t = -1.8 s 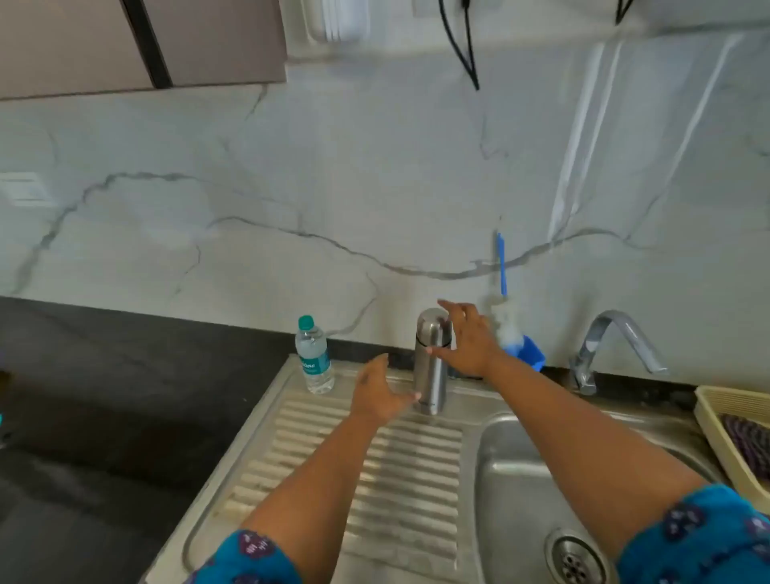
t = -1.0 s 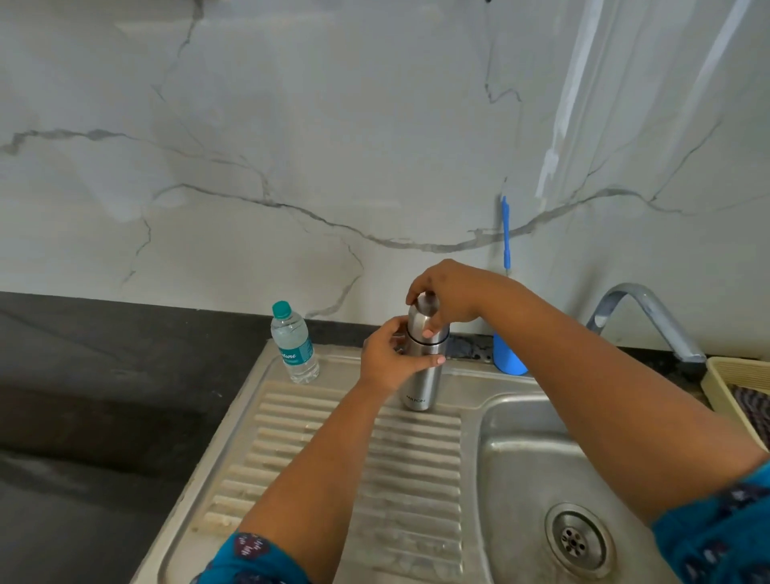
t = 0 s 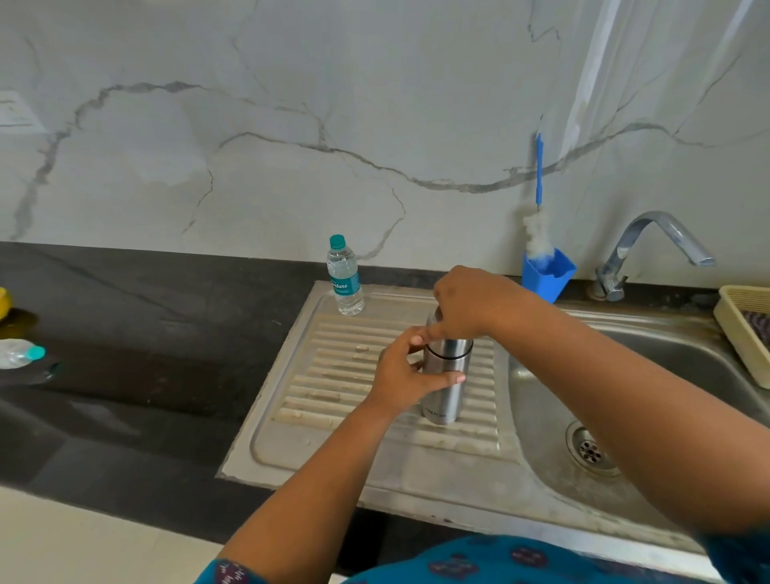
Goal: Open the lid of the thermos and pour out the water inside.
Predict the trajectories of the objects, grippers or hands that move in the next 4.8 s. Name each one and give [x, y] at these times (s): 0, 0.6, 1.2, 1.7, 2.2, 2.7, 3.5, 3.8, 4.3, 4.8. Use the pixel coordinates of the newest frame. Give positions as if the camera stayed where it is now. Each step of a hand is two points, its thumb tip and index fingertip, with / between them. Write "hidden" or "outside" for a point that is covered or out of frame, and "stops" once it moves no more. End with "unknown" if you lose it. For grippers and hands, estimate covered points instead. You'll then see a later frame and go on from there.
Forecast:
steel thermos cup lid: [449, 336] [448, 332] [449, 335] [446, 336] [447, 334] [456, 331] [460, 355] stops
right hand: [417, 338]/[448, 315] [428, 343]/[436, 318] [427, 345]/[448, 323] [414, 333]/[432, 309] [420, 334]/[446, 317] [431, 338]/[445, 307] [431, 354]/[442, 323] [420, 347]/[431, 299] [427, 354]/[447, 315] [430, 358]/[436, 305]

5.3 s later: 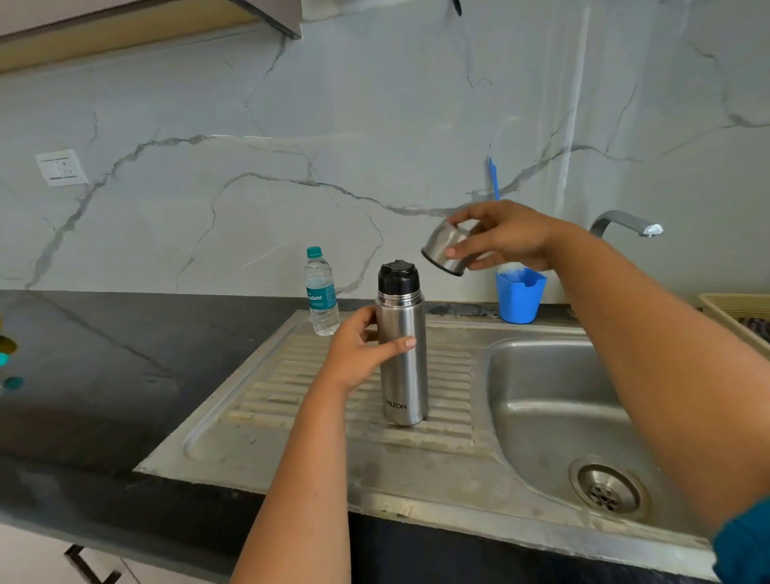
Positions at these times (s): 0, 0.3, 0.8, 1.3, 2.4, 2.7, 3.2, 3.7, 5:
stainless steel thermos body: [403, 360] [352, 350] [347, 353] [346, 355] [349, 355] [350, 354] stops
steel thermos cup lid: [448, 248] [446, 336] [433, 359] stops
black thermos stopper: [398, 277] [333, 275] [336, 275] [338, 275] [340, 274] stops
left hand: [414, 341]/[392, 310] [360, 328]/[339, 309] [356, 332]/[339, 313] [361, 341]/[337, 316] [361, 343]/[337, 314] [359, 345]/[336, 313] [370, 344]/[341, 317] [376, 342]/[347, 314] [375, 349]/[352, 317]
right hand: [451, 266]/[444, 239] [445, 348]/[442, 318] [432, 370]/[429, 341] [378, 256]/[388, 263] [317, 286]/[344, 273] [322, 282]/[339, 267] [315, 285]/[343, 263] [320, 277]/[354, 262] [333, 288]/[320, 260]

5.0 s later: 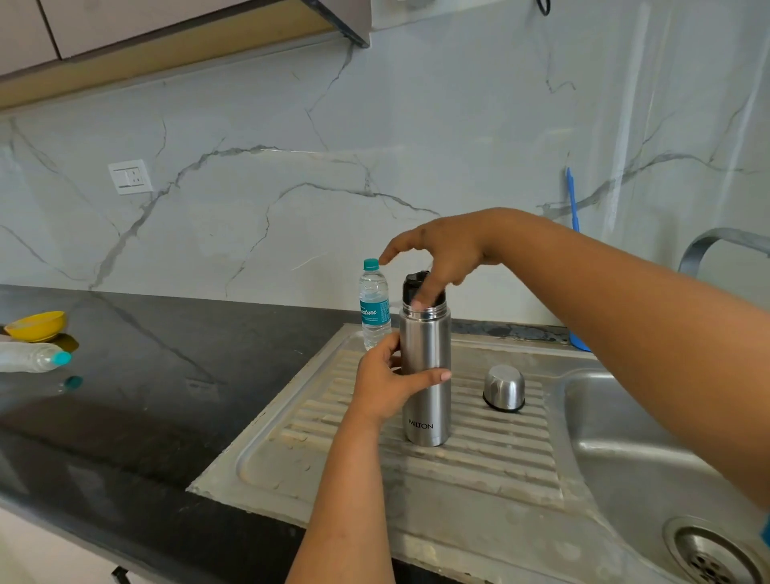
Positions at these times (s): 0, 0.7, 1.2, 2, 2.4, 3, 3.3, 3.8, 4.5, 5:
stainless steel thermos body: [426, 378] [426, 377] [425, 377] [424, 377] [425, 377] [391, 366] [376, 363] [376, 364] [375, 363] [519, 386]
black thermos stopper: [422, 289] [423, 287] [419, 286] [423, 288] [422, 289] [433, 257] [446, 368] [442, 380] stops
left hand: [450, 375]/[420, 336] [448, 375]/[421, 335] [447, 374]/[419, 334] [447, 373]/[420, 334] [447, 371]/[420, 332] [411, 362]/[387, 332] [396, 357]/[368, 329] [396, 358]/[367, 328] [399, 356]/[369, 336] [581, 386]/[515, 340]
right hand: [410, 305]/[392, 273] [429, 300]/[410, 280] [425, 305]/[396, 278] [397, 294]/[415, 275] [399, 297]/[409, 273] [447, 273]/[428, 250] [452, 380]/[437, 350] [435, 366]/[428, 335] [380, 273]/[385, 282] [517, 479]/[526, 397]

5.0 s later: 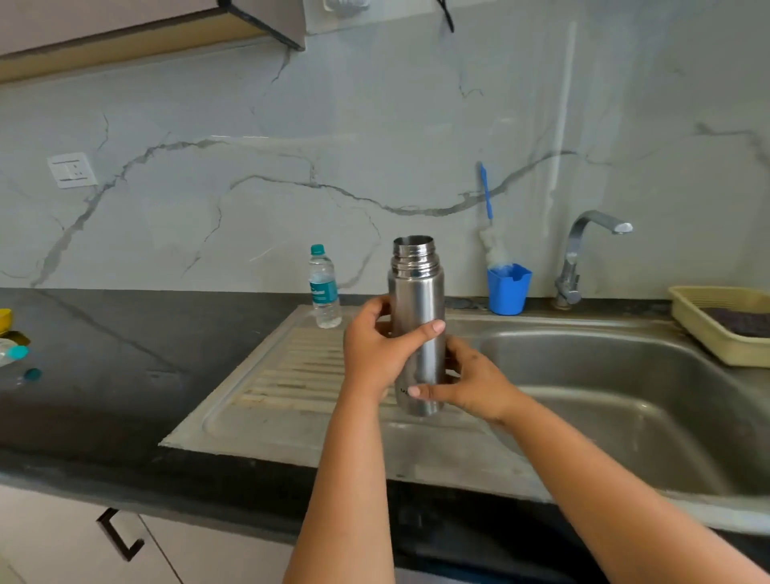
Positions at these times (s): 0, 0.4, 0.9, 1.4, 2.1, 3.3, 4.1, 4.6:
stainless steel thermos body: [417, 334] [584, 359] [634, 375] [615, 389] [629, 389] [631, 396] stops
left hand: [451, 327]/[415, 301] [632, 355]/[577, 323] [552, 361]/[538, 349] [506, 348]/[478, 331] [507, 365]/[494, 355] [484, 406]/[458, 378] stops
right hand: [414, 398]/[429, 344] [559, 422]/[580, 357] [644, 426]/[639, 358] [637, 430]/[621, 371] [646, 428]/[630, 370] [650, 431]/[631, 374] stops

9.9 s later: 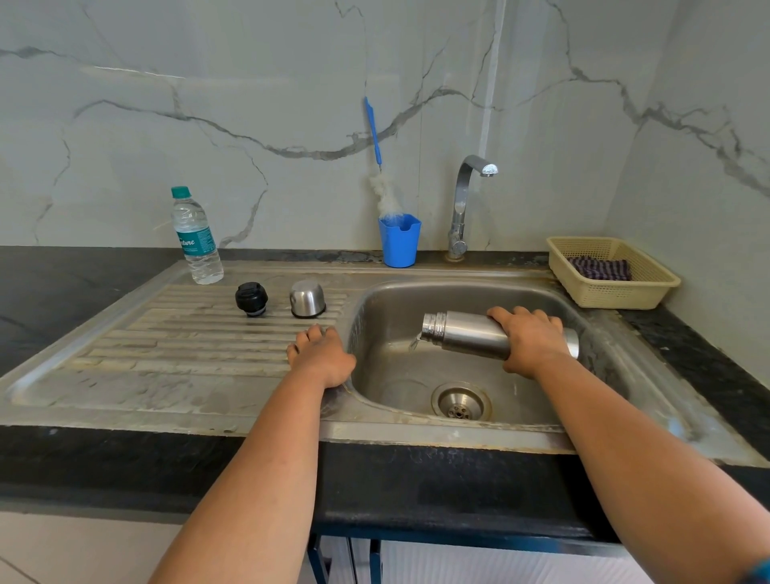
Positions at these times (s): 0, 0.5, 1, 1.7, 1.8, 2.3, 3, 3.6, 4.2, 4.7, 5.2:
right hand: [505, 362]/[489, 311] [508, 359]/[490, 312] [508, 357]/[489, 311] [510, 355]/[491, 309] [510, 354]/[490, 309] [510, 353]/[491, 309] [511, 352]/[490, 310] [510, 351]/[490, 309] [511, 353]/[487, 311] [510, 348]/[485, 308] [505, 345]/[479, 310]

